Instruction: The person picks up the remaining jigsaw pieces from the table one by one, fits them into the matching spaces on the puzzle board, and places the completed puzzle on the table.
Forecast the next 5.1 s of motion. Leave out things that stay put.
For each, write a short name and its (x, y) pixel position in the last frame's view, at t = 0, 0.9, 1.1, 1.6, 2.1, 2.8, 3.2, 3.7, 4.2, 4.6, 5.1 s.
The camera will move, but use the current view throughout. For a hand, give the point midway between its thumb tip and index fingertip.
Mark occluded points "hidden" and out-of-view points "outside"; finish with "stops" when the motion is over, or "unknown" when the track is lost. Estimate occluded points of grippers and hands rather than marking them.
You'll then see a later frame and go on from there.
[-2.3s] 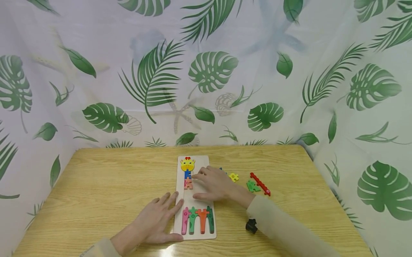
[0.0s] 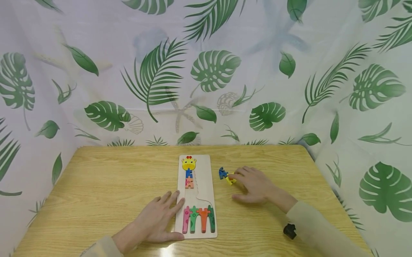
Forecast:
light green jigsaw piece: (254, 185) (254, 185) (254, 185) (254, 185) (254, 186) (253, 187) (253, 188) (252, 189) (250, 189) (248, 190) (244, 191)
right hand: (234, 181) (245, 179) (247, 180) (250, 182) (251, 182) (251, 182) (250, 183) (249, 184) (247, 184) (246, 185) (243, 186)

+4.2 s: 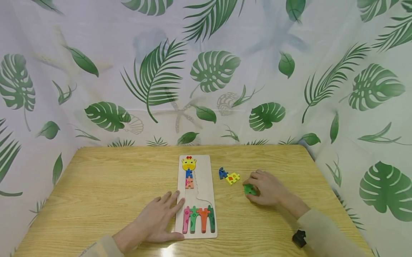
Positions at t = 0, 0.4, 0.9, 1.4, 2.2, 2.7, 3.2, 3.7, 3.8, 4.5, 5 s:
light green jigsaw piece: (250, 189) (248, 190) (244, 191) (240, 190) (232, 191) (226, 191) (221, 190) (216, 191) (215, 190) (209, 191) (204, 192)
right hand: (247, 184) (246, 185) (243, 186) (240, 186) (233, 187) (227, 186) (223, 186) (218, 187) (217, 187) (212, 188) (207, 189)

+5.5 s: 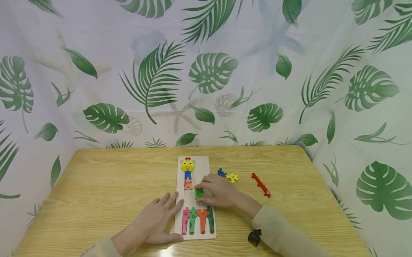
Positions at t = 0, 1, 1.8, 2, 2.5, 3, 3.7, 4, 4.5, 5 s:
light green jigsaw piece: (199, 193) (193, 193) (190, 193) stops
right hand: (203, 189) (197, 189) (195, 189) stops

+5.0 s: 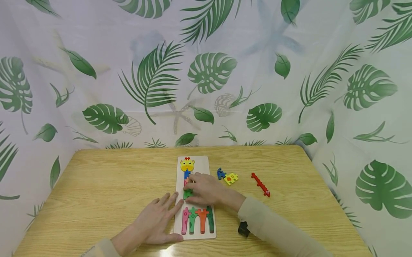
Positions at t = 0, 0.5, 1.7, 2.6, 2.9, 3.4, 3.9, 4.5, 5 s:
right hand: (193, 190) (195, 191) (211, 188) (222, 183) (225, 180) (231, 174) (237, 172) (245, 170) (250, 170)

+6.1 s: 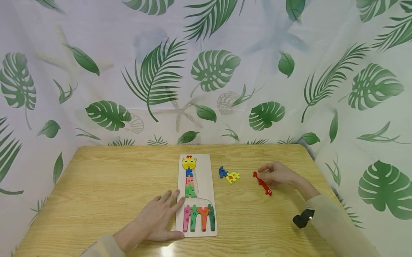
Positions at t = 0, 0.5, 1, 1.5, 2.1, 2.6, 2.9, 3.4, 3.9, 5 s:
long red jigsaw piece: (263, 183) (263, 184) (262, 184) (262, 184) (261, 183) (258, 183) (255, 182) (249, 180) (244, 179) (232, 179)
right hand: (259, 170) (258, 171) (257, 171) (257, 172) (257, 172) (254, 171) (252, 170) (247, 168) (243, 166) (234, 165)

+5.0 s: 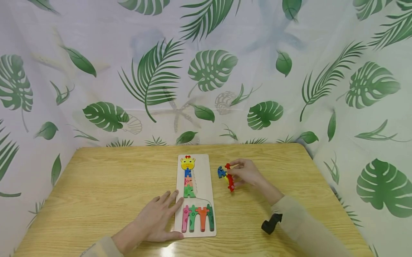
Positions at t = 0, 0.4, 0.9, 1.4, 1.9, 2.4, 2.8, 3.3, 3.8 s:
long red jigsaw piece: (230, 178) (225, 179) (220, 180) (215, 181) (211, 182) (206, 183) (203, 182) (201, 181) (198, 181)
right hand: (232, 165) (228, 166) (223, 167) (219, 168) (215, 168) (210, 169) (208, 168) (205, 169) (203, 168)

